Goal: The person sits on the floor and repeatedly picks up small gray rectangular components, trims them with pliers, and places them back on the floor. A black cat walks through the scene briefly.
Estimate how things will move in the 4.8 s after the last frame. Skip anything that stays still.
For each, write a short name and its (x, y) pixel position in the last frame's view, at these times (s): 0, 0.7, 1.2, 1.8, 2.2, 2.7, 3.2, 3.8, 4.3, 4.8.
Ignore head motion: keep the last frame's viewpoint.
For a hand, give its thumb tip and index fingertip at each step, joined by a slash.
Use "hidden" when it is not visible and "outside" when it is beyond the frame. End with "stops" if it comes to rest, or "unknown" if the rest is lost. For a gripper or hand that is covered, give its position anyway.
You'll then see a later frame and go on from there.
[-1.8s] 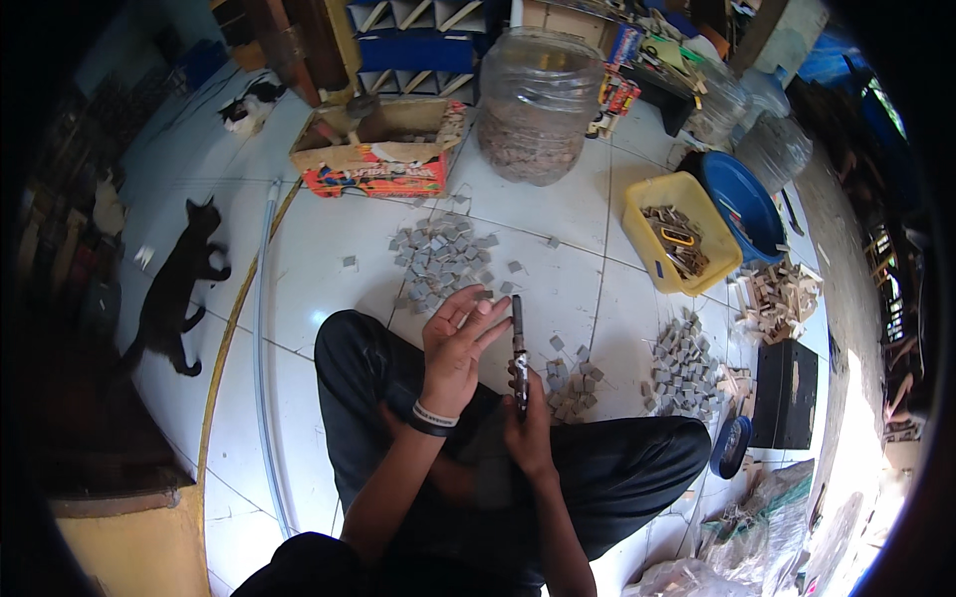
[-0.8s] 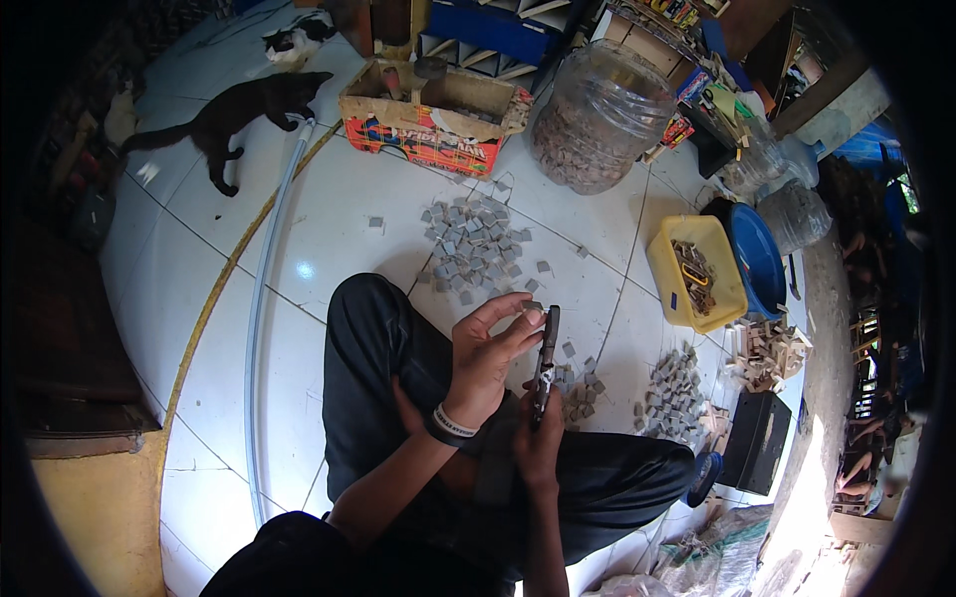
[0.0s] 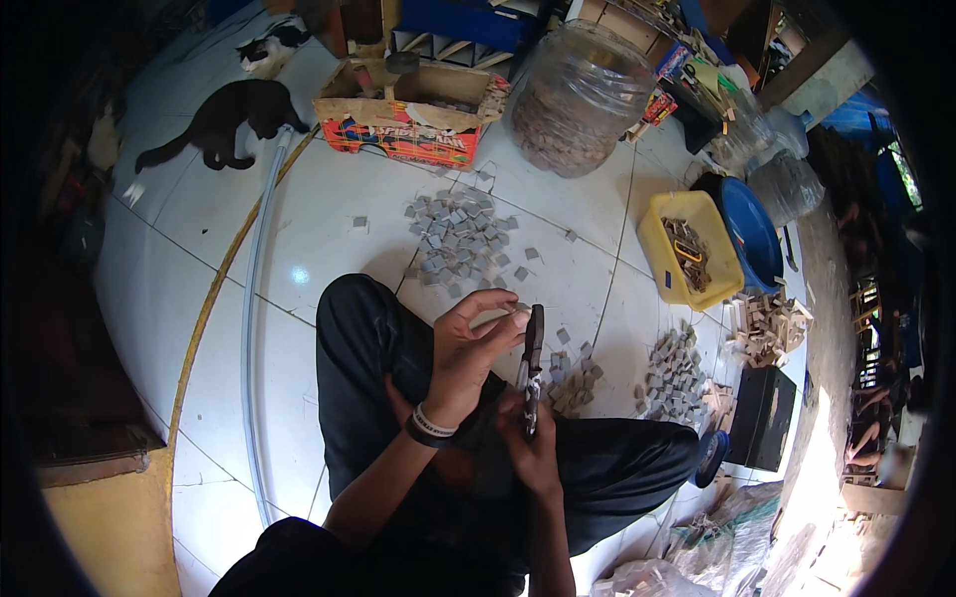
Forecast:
metal pliers with worn white handles: (532, 376) (491, 400) (491, 403) (491, 405) (514, 399) (529, 425) (534, 426) (536, 424) (536, 426) (527, 428)
small gray square component: (518, 306) (474, 324) (477, 324) (489, 327) (508, 324) (510, 334) stops
left hand: (521, 318)/(518, 298) (476, 332)/(481, 315) (478, 331)/(483, 314) (491, 334)/(497, 320) (512, 332)/(513, 317) (512, 330)/(516, 335) (522, 337)/(524, 343) (523, 337)/(523, 343) (535, 350)/(540, 340) (517, 336)/(532, 337)
right hand: (500, 419)/(501, 409) (467, 460)/(469, 446) (462, 474)/(466, 455) (468, 475)/(473, 460) (497, 451)/(501, 432) (514, 484)/(511, 450) (518, 484)/(515, 459) (520, 467)/(515, 452) (519, 468)/(518, 462) (509, 512)/(518, 489)

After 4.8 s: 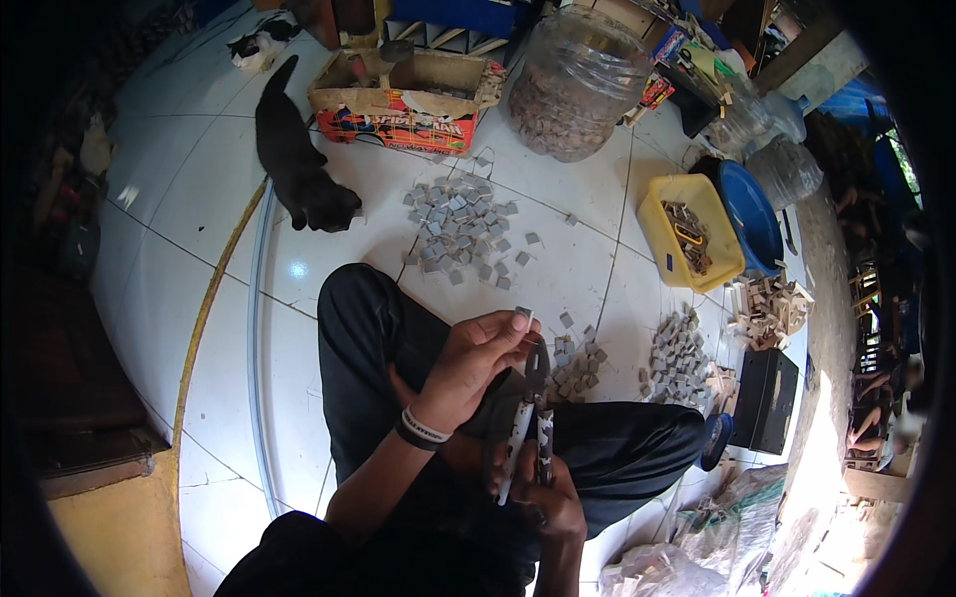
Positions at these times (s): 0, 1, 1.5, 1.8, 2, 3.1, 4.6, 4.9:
metal pliers with worn white handles: (533, 413) (541, 421) (534, 426) (538, 428) (535, 434) (525, 429) (563, 411) (560, 417)
small gray square component: (521, 318) (538, 348) (544, 371) (549, 368) (544, 364) (529, 361) (475, 272) (358, 244)
left hand: (521, 320)/(537, 321) (538, 363)/(550, 355) (540, 382)/(548, 371) (540, 378)/(551, 366) (537, 377)/(547, 361) (530, 372)/(540, 361) (489, 279)/(480, 265) (369, 244)/(363, 238)
right hand: (518, 499)/(527, 475) (524, 501)/(525, 465) (510, 493)/(494, 491) (510, 490)/(493, 491) (508, 503)/(497, 503) (508, 472)/(483, 493) (555, 450)/(531, 445) (553, 451)/(532, 449)

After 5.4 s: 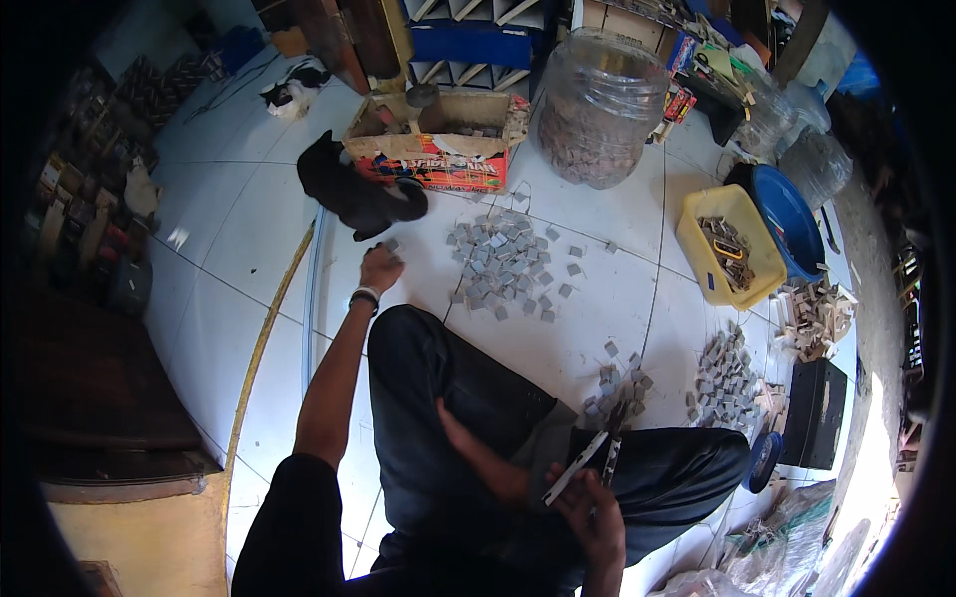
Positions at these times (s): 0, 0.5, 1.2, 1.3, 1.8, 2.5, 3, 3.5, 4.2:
metal pliers with worn white handles: (602, 443) (605, 441) (606, 444) (605, 442) (603, 445) (681, 468) (671, 471) (589, 456) (580, 464)
long light-blue broom pole: (309, 351) (309, 351) (314, 355) (315, 356) (150, 365) (267, 362) stops
small gray square component: hidden hidden hidden hidden hidden hidden (612, 332) (575, 386) (568, 403)
left hand: (403, 266)/(389, 247) (341, 296)/(313, 282) (327, 372)/(305, 366) (321, 372)/(308, 367) (158, 365)/(160, 370) (294, 335)/(273, 308) (606, 350)/(618, 339) (576, 391)/(585, 379) (565, 404)/(579, 392)
right hand: (593, 476)/(577, 477) (594, 476)/(578, 476) (594, 475)/(579, 476) (591, 472)/(577, 474) (590, 472)/(577, 474) (649, 508)/(663, 471) (646, 501)/(654, 457) (576, 491)/(599, 451) (572, 499)/(594, 451)

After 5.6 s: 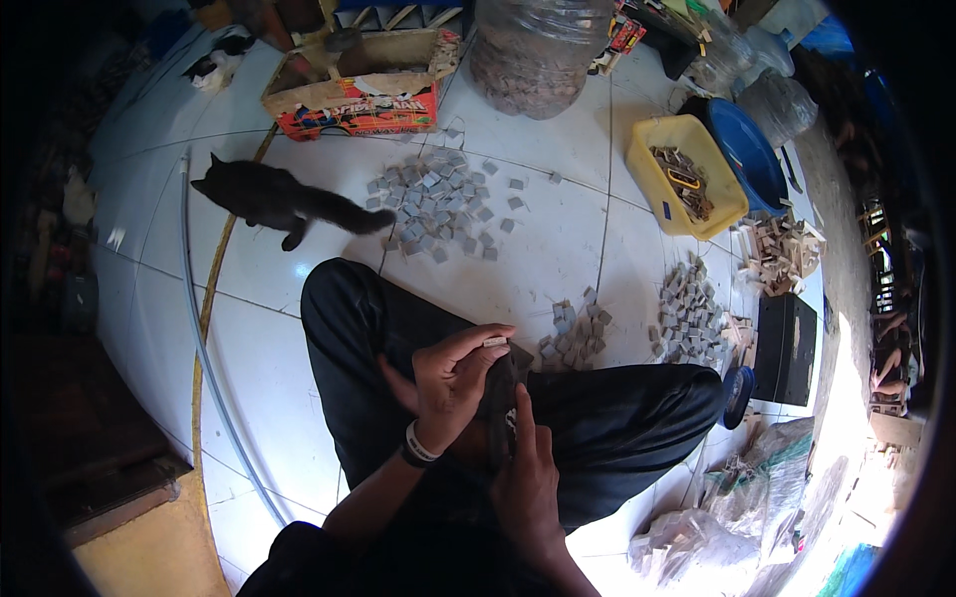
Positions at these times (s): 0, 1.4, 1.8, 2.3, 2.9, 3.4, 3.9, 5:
metal pliers with worn white handles: (506, 413) (516, 423) (521, 425) (516, 429) (526, 431) (526, 434) (535, 440) (559, 422)
small gray square component: (494, 342) (483, 340) (482, 342) (485, 339) (504, 358) (507, 367) (529, 391) hidden
left hand: (499, 345)/(507, 325) (481, 334)/(492, 332) (508, 353)/(518, 341) (478, 340)/(491, 331) (498, 366)/(509, 351) (501, 376)/(511, 361) (526, 393)/(534, 381) (535, 319)/(543, 305)
right hand: (509, 455)/(525, 389) (514, 449)/(530, 396) (510, 468)/(528, 404) (511, 480)/(527, 414) (514, 483)/(540, 412) (513, 484)/(533, 417) (490, 476)/(500, 477) (536, 452)/(537, 429)

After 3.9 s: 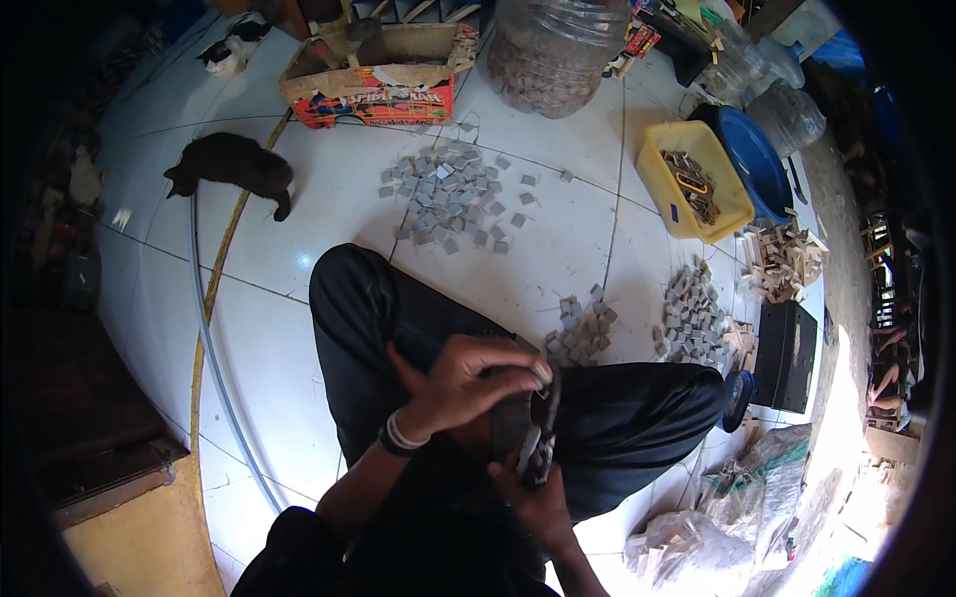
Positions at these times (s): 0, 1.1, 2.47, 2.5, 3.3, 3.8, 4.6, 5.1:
metal pliers with worn white handles: (539, 433) (563, 415) (543, 413) (543, 413) (546, 400) (540, 416) (533, 423) (543, 423)
small gray square component: hidden (543, 303) (524, 346) (524, 346) (493, 311) (495, 330) (505, 341) (516, 346)
left hand: (535, 382)/(543, 371) (544, 311)/(553, 298) (514, 351)/(525, 334) (513, 351)/(525, 334) (501, 321)/(503, 305) (503, 338)/(508, 333) (528, 351)/(528, 339) (520, 357)/(526, 339)
right hand: (494, 467)/(502, 469) (540, 445)/(541, 422) (520, 444)/(539, 405) (521, 444)/(540, 404) (527, 431)/(558, 378) (527, 446)/(551, 387) (528, 465)/(513, 440) (534, 466)/(536, 416)

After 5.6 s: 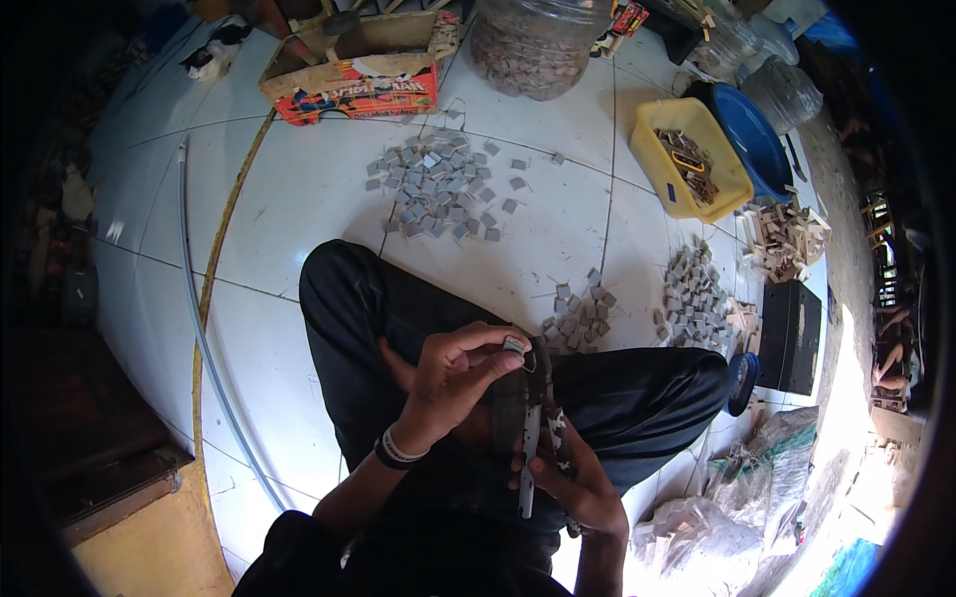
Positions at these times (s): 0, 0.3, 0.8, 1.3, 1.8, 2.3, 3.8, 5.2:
metal pliers with worn white handles: (541, 415) (535, 428) (562, 400) (607, 406) (586, 410) (587, 396) (552, 400) (545, 412)
small gray square component: (514, 346) (534, 382) (536, 348) (514, 281) hidden hidden hidden hidden
small gray square component: hidden hidden hidden hidden hidden hidden (527, 335) (501, 332)
left hand: (516, 359)/(524, 338) (531, 395)/(540, 372) (541, 359)/(550, 343) (523, 286)/(522, 268) (555, 293)/(562, 279) (558, 309)/(558, 303) (527, 338)/(537, 321) (500, 332)/(513, 334)
right hand: (528, 460)/(530, 409) (498, 458)/(493, 460) (550, 427)/(558, 430) (593, 429)/(579, 412) (569, 429)/(556, 415) (570, 419)/(557, 401) (529, 437)/(537, 401) (533, 442)/(550, 391)

